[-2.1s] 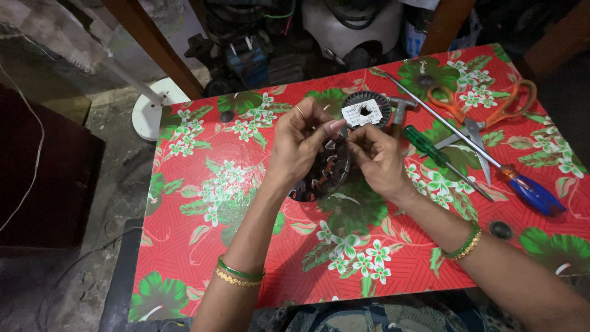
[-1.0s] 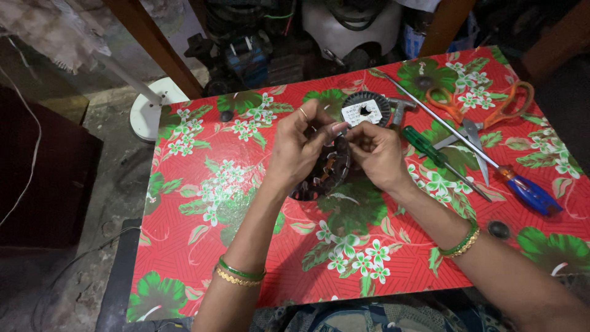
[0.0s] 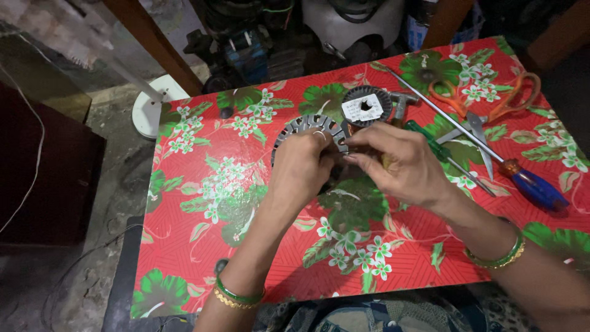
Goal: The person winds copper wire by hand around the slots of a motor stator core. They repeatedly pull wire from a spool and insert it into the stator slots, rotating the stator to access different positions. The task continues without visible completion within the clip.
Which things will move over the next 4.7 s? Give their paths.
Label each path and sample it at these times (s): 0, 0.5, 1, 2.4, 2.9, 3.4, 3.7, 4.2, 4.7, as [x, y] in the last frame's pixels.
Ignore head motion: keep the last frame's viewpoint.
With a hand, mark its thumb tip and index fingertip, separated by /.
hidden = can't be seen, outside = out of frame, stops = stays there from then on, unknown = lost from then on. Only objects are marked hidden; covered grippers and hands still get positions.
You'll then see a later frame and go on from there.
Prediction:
thin copper wire strand: [342, 152] [350, 154] [353, 160] [356, 155] [351, 156] [354, 161] [353, 163] [360, 132] [354, 129]
left hand: [329, 156]/[330, 152] [328, 159]/[337, 140] [342, 163]/[336, 132] [331, 170]/[327, 149] [333, 170]/[331, 148] [347, 186]/[326, 127] [331, 191]/[328, 126] [334, 144]/[323, 100] [358, 121]/[353, 111]
right hand: [354, 161]/[351, 141] [368, 156]/[367, 156] [367, 163]/[377, 162] [373, 164]/[366, 130] [359, 159]/[353, 153] [358, 166]/[348, 166] [349, 167]/[341, 167] [378, 122]/[377, 129] [365, 133]/[365, 124]

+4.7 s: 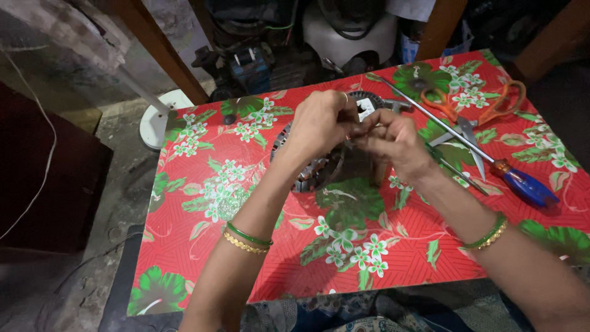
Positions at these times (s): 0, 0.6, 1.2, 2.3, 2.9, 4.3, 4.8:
thin copper wire strand: [351, 136] [357, 145] [341, 162] [350, 163] [371, 127] [349, 131] [349, 145]
left hand: [356, 128]/[350, 119] [361, 138]/[354, 134] [320, 163]/[313, 157] [320, 160]/[321, 144] [366, 139]/[367, 121] [357, 116]/[350, 119] [348, 140]/[336, 140]
right hand: [363, 141]/[362, 132] [360, 147]/[357, 143] [351, 169]/[354, 164] [370, 167]/[375, 167] [379, 124]/[385, 132] [354, 145]/[357, 147] [356, 149]/[358, 152]

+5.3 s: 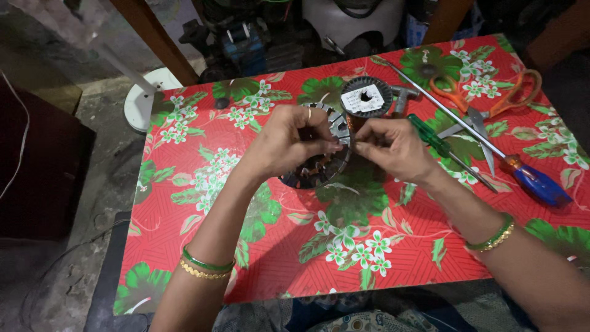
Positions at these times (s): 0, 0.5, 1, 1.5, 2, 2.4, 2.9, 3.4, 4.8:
thin copper wire strand: [348, 147] [351, 165] [353, 160] [380, 116] [363, 115] [353, 120] [350, 127] [344, 157] [365, 120]
left hand: [335, 151]/[327, 147] [323, 163]/[329, 155] [325, 156]/[335, 145] [364, 123]/[358, 98] [366, 102]/[367, 95] [375, 103]/[363, 96] [358, 112]/[351, 110] [327, 153]/[326, 147] [359, 117]/[364, 106]
right hand: [358, 149]/[359, 146] [367, 174]/[377, 176] [370, 172]/[384, 171] [396, 114]/[400, 117] [370, 129]/[371, 129] [352, 130]/[351, 131] [350, 145]/[343, 132] [349, 161]/[350, 155] [372, 128]/[375, 130]

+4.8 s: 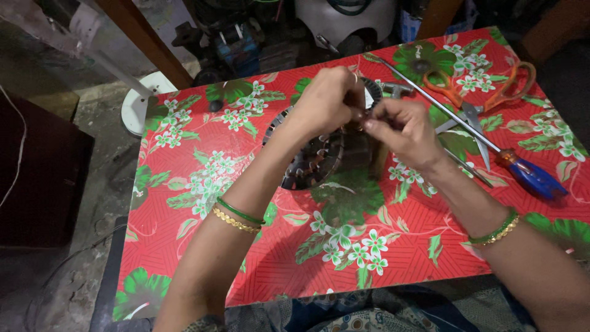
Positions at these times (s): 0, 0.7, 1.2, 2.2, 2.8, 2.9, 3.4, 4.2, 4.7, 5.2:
thin copper wire strand: [360, 118] [341, 126] [341, 128] [343, 158] [352, 142] [353, 133] [369, 108] [343, 112] [344, 123] [343, 127]
left hand: [354, 114]/[359, 103] [364, 109]/[352, 106] [333, 116]/[325, 115] [325, 156]/[327, 144] [327, 134]/[327, 119] [342, 121]/[335, 100] [361, 118]/[361, 104] [375, 91]/[361, 89] [350, 108]/[341, 109] [342, 119]/[334, 119]
right hand: [368, 126]/[371, 127] [346, 141]/[343, 132] [344, 143]/[343, 143] [355, 160]/[361, 159] [368, 145]/[373, 145] [365, 135]/[368, 136] [378, 109]/[379, 115] [348, 126]/[346, 127] [347, 138]/[341, 128] [344, 138]/[343, 133]

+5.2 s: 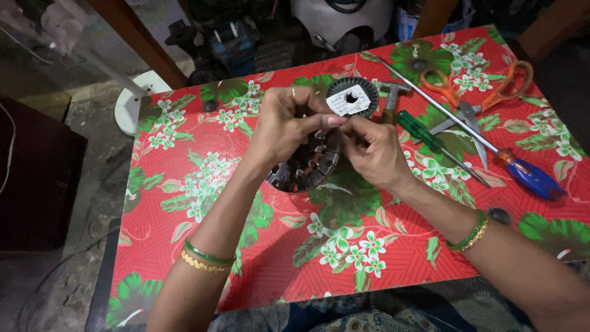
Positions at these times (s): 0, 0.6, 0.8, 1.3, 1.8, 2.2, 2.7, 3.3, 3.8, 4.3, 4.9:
thin copper wire strand: [340, 126] [336, 135] [347, 149] [349, 147] [351, 146] [347, 160] [371, 121] [340, 138] hidden hidden hidden
left hand: [339, 119]/[331, 119] [322, 128]/[315, 128] [332, 154]/[323, 146] [332, 162]/[329, 149] [331, 154]/[330, 142] [328, 156]/[326, 140] [324, 130]/[288, 85] [334, 138]/[301, 101] [336, 143]/[301, 104] [333, 145]/[296, 105] [330, 144]/[295, 106]
right hand: [341, 138]/[340, 133] [342, 146]/[340, 141] [366, 147]/[362, 140] [393, 130]/[396, 145] [359, 139]/[369, 154] [358, 167]/[362, 166] [401, 105]/[401, 122] [340, 141]/[346, 123] [349, 160]/[353, 135] [345, 169]/[344, 143] [345, 171]/[344, 147]

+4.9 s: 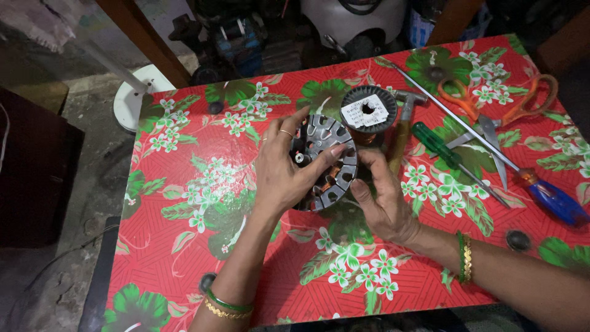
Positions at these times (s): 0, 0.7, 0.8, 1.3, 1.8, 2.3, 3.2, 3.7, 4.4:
left hand: [339, 152]/[304, 111] [339, 162]/[305, 112] [340, 161]/[305, 111] [340, 161]/[304, 111] [332, 167]/[303, 108] [334, 166]/[303, 108] [330, 164]/[306, 109] [327, 176]/[302, 108] [333, 177]/[324, 172]
right hand: [353, 181]/[353, 155] [353, 185]/[353, 157] [354, 186]/[352, 158] [350, 187]/[348, 160] [343, 187]/[346, 162] stops

